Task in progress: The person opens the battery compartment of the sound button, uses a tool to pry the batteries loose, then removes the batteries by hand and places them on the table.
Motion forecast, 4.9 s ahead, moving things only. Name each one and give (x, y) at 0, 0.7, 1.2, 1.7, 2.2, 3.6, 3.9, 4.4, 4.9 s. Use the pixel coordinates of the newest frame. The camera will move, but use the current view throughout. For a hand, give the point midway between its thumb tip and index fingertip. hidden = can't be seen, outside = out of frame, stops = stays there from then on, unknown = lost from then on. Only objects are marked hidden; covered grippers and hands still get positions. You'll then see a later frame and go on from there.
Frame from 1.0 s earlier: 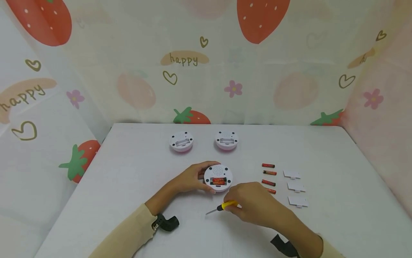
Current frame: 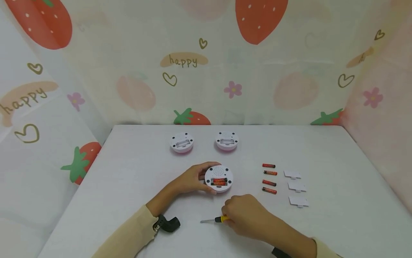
red and black battery: (219, 180) (219, 180) (219, 180) (219, 180) (219, 180) (257, 186) (263, 192) (268, 195) (269, 196)
right hand: (222, 216) (222, 220) (222, 198) (223, 177) (222, 177) (258, 185) (263, 189) (268, 193) (270, 195)

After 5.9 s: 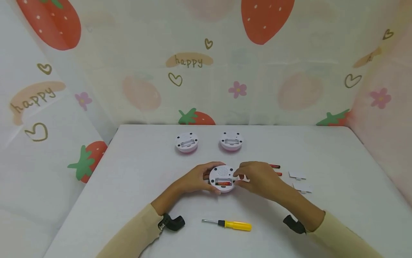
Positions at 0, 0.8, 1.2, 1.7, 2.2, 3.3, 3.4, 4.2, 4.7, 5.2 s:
red and black battery: (223, 184) (222, 184) (222, 184) (229, 175) (247, 167) (273, 162) stops
right hand: (231, 179) (223, 181) (223, 181) (229, 175) (246, 167) (270, 161) (270, 161) (259, 163) (234, 176) (229, 175)

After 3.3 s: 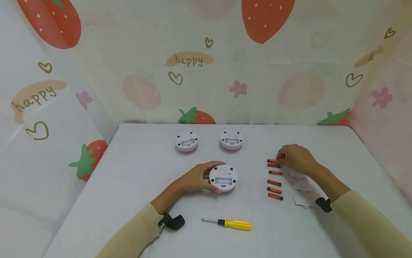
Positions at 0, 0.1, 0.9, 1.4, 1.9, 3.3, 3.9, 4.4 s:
round white sound button: (223, 178) (223, 178) (223, 177) (224, 177) (227, 175) (262, 145) (272, 141) (273, 145)
left hand: (219, 174) (219, 174) (219, 174) (219, 172) (218, 171) (252, 143) (262, 141) (261, 142)
right hand: (270, 160) (271, 160) (259, 162) (234, 175) (229, 174) (264, 146) (272, 142) (273, 143)

